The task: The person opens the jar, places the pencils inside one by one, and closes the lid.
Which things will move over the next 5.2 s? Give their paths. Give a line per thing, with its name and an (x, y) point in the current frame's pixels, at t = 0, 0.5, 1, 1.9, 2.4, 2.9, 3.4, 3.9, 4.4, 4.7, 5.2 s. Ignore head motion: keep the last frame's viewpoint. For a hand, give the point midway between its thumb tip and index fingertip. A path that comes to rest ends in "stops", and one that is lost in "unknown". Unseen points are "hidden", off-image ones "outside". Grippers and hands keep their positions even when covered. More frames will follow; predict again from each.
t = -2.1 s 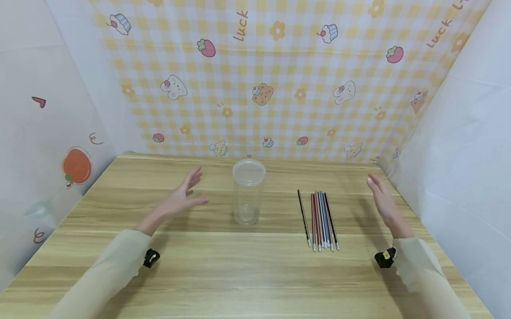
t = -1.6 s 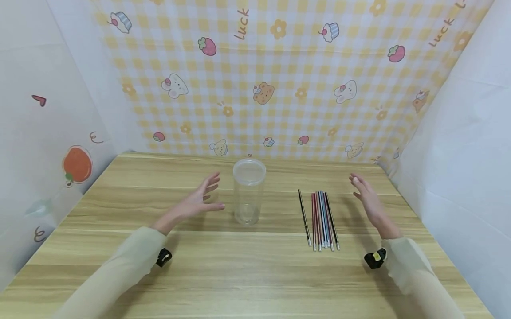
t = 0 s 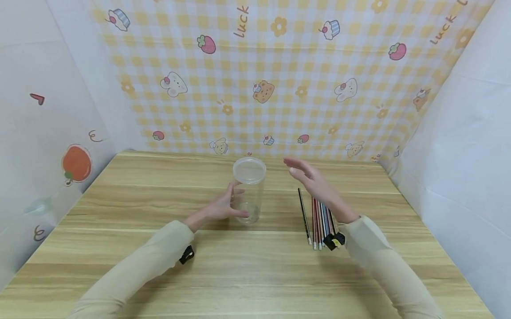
right hand: (285, 164) (258, 163) (237, 169) (237, 175) (237, 171) stops

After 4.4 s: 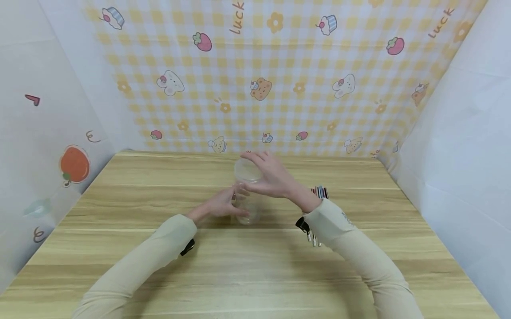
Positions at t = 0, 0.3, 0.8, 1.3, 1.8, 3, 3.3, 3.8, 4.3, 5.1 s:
clear round plastic jar lid: (250, 169) (248, 169) (249, 169) (248, 169) (249, 169) (282, 156) (291, 157) (305, 161) (330, 166) (358, 182)
right hand: (237, 169) (233, 168) (236, 168) (231, 169) (235, 171) (280, 149) (288, 150) (303, 159) (331, 161) (356, 177)

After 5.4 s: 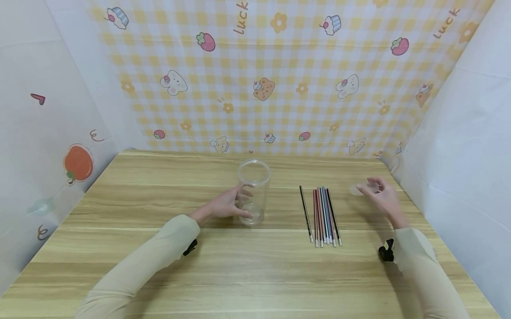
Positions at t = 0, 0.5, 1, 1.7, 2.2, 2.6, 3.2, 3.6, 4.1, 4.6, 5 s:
clear round plastic jar lid: (363, 190) (364, 199) (359, 201) stops
black and yellow striped pencil: (306, 214) (306, 214) (306, 214) (306, 214) (306, 214) (306, 214) (306, 214) (306, 214) (306, 214) (306, 204) (304, 191)
right hand: (364, 184) (364, 194) (359, 199) (358, 187) (339, 182) (319, 185) (303, 191) (300, 195) (298, 197) (304, 180) (305, 164)

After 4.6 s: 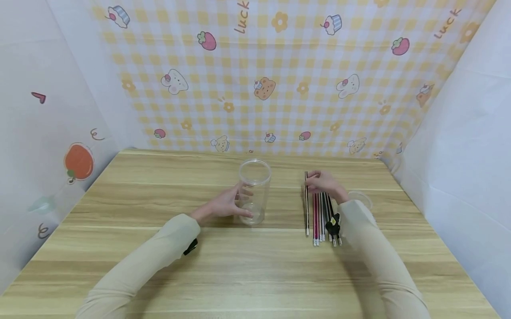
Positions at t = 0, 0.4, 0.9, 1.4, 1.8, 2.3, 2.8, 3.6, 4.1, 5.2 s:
black and yellow striped pencil: (307, 204) (304, 190) (300, 168) (298, 143) (300, 127) (281, 134) (263, 170) (256, 189) stops
right hand: (304, 180) (305, 164) (308, 139) (308, 110) (314, 92) (293, 103) (264, 135) (250, 156) (252, 158) (316, 164)

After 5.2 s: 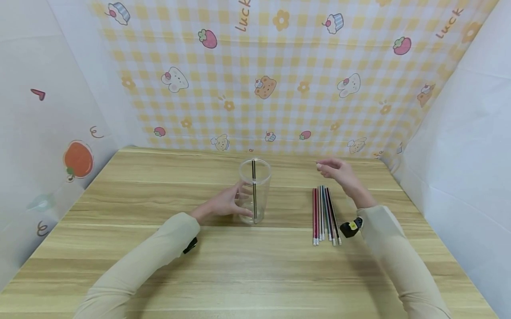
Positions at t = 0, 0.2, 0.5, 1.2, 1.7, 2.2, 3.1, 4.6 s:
black and yellow striped pencil: (334, 216) (334, 216) (334, 216) (334, 216) (333, 217) (337, 217) (339, 199) (313, 180)
right hand: (316, 163) (323, 168) (329, 180) (330, 191) (327, 192) (328, 191) (335, 166) (311, 142)

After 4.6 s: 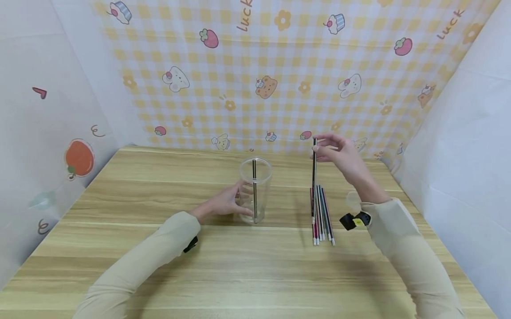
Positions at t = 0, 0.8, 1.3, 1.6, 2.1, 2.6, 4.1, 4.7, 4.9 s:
black and yellow striped pencil: (314, 180) (303, 141) (295, 125) (281, 136) (267, 168) (259, 187) (252, 191) stops
right hand: (312, 142) (312, 100) (313, 86) (294, 100) (266, 134) (256, 154) (311, 159) (324, 183) (325, 187)

